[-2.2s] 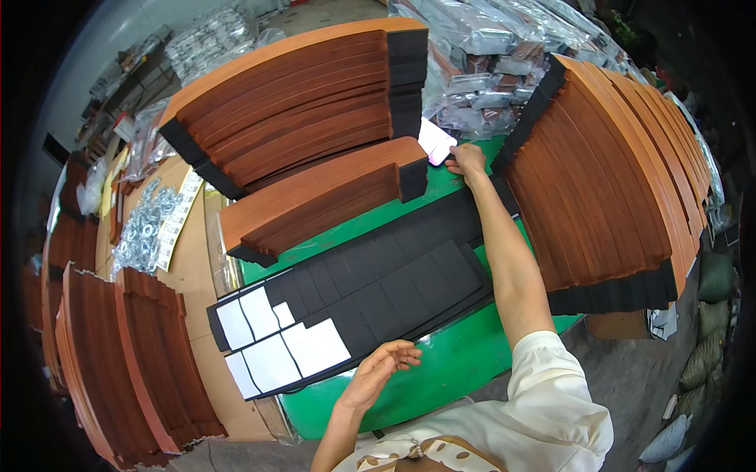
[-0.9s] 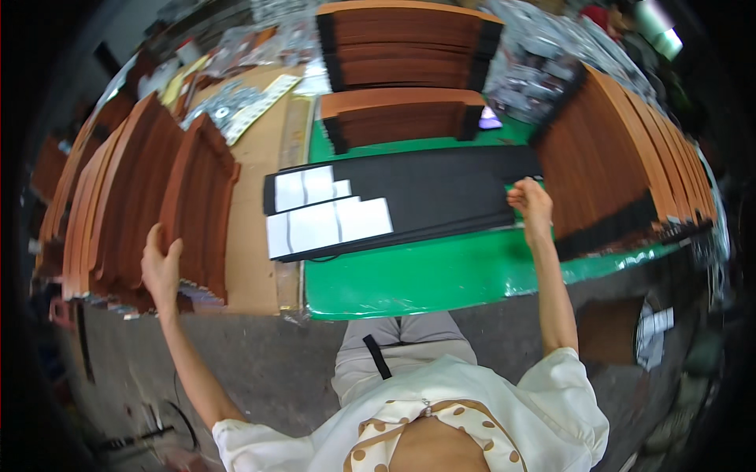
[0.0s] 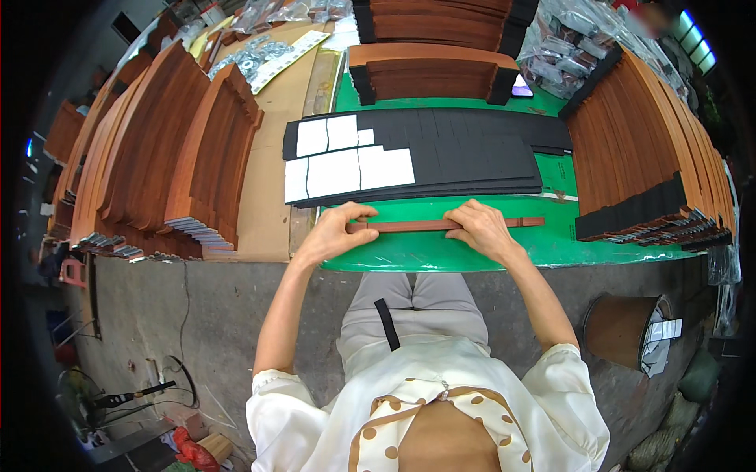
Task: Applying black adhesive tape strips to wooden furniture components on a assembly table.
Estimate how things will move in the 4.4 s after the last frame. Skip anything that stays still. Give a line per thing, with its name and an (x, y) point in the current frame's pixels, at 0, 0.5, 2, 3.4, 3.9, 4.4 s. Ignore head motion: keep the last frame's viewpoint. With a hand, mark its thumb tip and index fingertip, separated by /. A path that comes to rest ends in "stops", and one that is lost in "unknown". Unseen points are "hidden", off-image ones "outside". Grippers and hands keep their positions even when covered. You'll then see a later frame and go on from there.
black adhesive tape piece: hidden hidden (514, 253) (519, 215) (519, 215) (531, 213)
left hand: (374, 234)/(372, 213) (397, 199)/(393, 184) (503, 258)/(506, 250) (510, 226)/(505, 211) (508, 226)/(508, 211) (514, 222)/(514, 209)
right hand: (450, 238)/(449, 218) (410, 158)/(409, 148) (519, 260)/(519, 245) (526, 221)/(523, 209) (525, 222)/(522, 210) (549, 211)/(548, 193)

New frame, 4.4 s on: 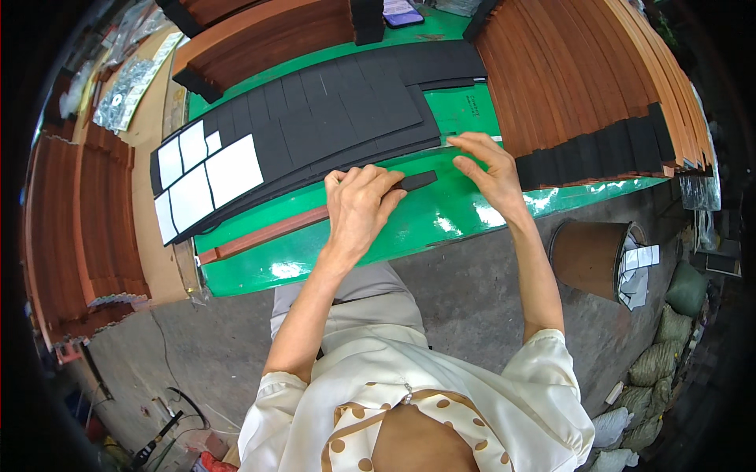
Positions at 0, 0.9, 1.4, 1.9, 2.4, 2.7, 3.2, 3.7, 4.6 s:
reddish-brown notched wooden board: (320, 214) (311, 217) (294, 226) stops
black adhesive tape piece: (418, 181) (421, 175) (400, 184) stops
black adhesive tape piece: hidden hidden hidden (220, 128) (220, 117) (194, 185) (218, 284) (220, 257) (221, 255)
left hand: (401, 194)/(398, 178) (348, 230)/(354, 208) (202, 249)/(199, 236) (222, 170)/(215, 159) (225, 160)/(221, 153) (195, 191)/(190, 182) (221, 296)/(202, 277) (224, 268)/(213, 248) (225, 266)/(215, 250)
right hand: (450, 167)/(447, 143) (447, 155)/(441, 142) (415, 110)/(409, 93) (228, 131)/(226, 128) (227, 114)/(227, 110) (212, 183)/(199, 184) (234, 285)/(213, 274) (231, 261)/(218, 249) (229, 260)/(219, 249)

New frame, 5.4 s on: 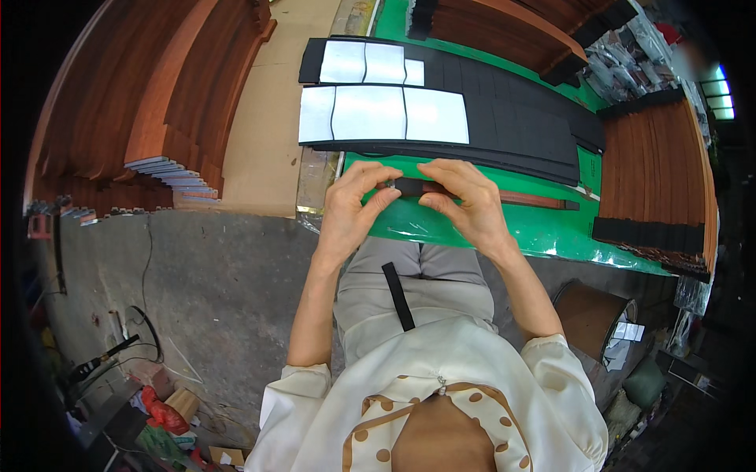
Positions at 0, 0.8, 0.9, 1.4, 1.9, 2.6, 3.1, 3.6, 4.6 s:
black adhesive tape piece: (409, 186) (406, 180) (406, 180) (405, 182) (403, 178) (425, 211) (404, 182) stops
left hand: (396, 194)/(394, 174) (395, 187)/(391, 171) (395, 187)/(393, 171) (393, 184)/(392, 176) (391, 180)/(390, 174) (399, 242)/(384, 194) (393, 194)/(388, 173) stops
right hand: (421, 200)/(422, 175) (421, 189)/(420, 176) (422, 189)/(422, 175) (418, 190)/(419, 178) (417, 184)/(414, 173) (432, 227)/(429, 205) (419, 191)/(418, 175) (418, 189)/(415, 175) (436, 184)/(435, 163)

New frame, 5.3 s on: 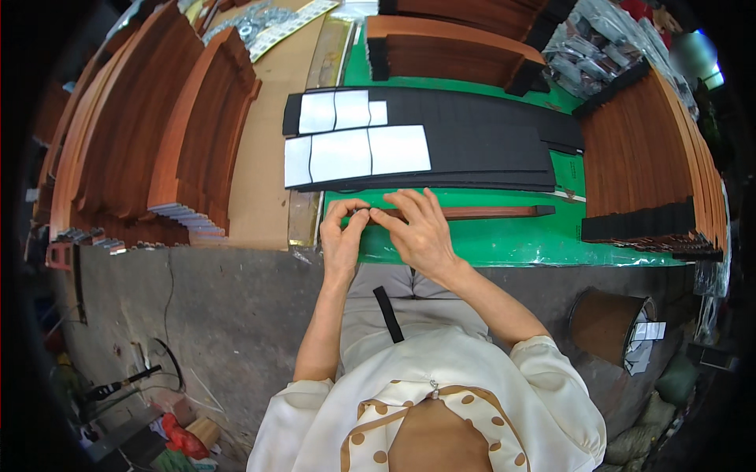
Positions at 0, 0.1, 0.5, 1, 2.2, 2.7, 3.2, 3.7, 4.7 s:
reddish-brown notched wooden board: (461, 214) (464, 212) (459, 228) (447, 210) (463, 222) (459, 228) (463, 228) (442, 231) (446, 230)
black adhesive tape piece: (373, 214) (367, 216) hidden hidden (385, 232) (379, 239) (381, 239) (400, 242) (394, 275)
left hand: (363, 212)/(365, 208) (357, 211)/(365, 211) (367, 258)/(365, 242) (333, 253)/(333, 239) (381, 243)/(367, 225) (382, 247)/(371, 231) (386, 249)/(372, 234) (381, 248)/(365, 224) (384, 281)/(379, 281)
right hand: (393, 229)/(375, 213) (414, 222)/(404, 200) (545, 225)/(546, 212) (540, 224)/(548, 209) (541, 192)/(546, 181) (390, 247)/(377, 229) (389, 248)/(381, 236) (406, 255)/(408, 242) (416, 283)/(405, 266)

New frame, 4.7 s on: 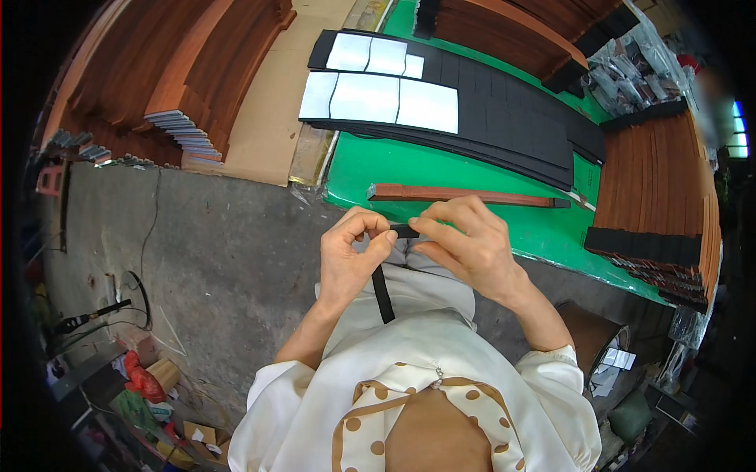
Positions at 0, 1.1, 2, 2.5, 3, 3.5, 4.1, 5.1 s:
black adhesive tape piece: (404, 231) (394, 194) (390, 195) (393, 190) (384, 194) (389, 192) hidden hidden
left hand: (390, 236)/(385, 235) (385, 204)/(379, 182) (385, 204)/(379, 185) (383, 200)/(378, 179) (382, 206)/(386, 190) (369, 190)/(361, 177) (294, 145)/(289, 125) (390, 206)/(395, 164)
right hand: (426, 245)/(421, 222) (408, 202)/(402, 186) (406, 202)/(399, 186) (414, 201)/(413, 176) (408, 210)/(399, 193) (553, 190)/(561, 175) (563, 218)/(563, 208) (491, 203)/(501, 182)

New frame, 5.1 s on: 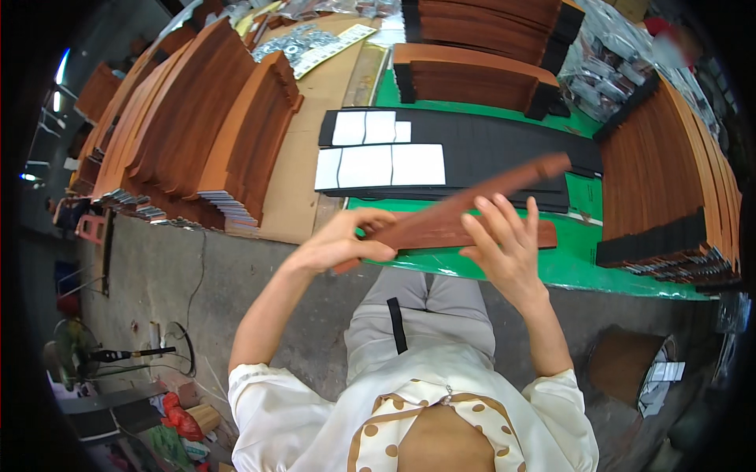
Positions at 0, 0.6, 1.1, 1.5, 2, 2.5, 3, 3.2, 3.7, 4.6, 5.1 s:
reddish-brown notched wooden board: (455, 210) (467, 227) (469, 226) (469, 226) (469, 226) (469, 226) (485, 228) (485, 228) (487, 228) (499, 228) (486, 230)
black adhesive tape piece: hidden hidden (410, 119) (409, 126) (412, 136) (395, 265) (395, 226) stops
left hand: (385, 256)/(392, 222) (393, 245)/(392, 208) (409, 167)/(408, 150) (421, 172)/(416, 152) (398, 144)/(395, 139) (395, 281)/(390, 260) (383, 241)/(375, 217) (389, 239)/(382, 221) (390, 238)/(384, 222) (387, 235)/(385, 220) (382, 242)/(390, 228)
right hand: (475, 242)/(473, 222) (471, 237)/(470, 216) (422, 138)/(420, 135) (415, 135)/(415, 131) (423, 140)/(425, 140) (410, 278)/(405, 258) (411, 235)/(406, 221) (410, 233)/(404, 219) (409, 233)/(402, 220) (424, 226)/(418, 208) (412, 241)/(405, 227)

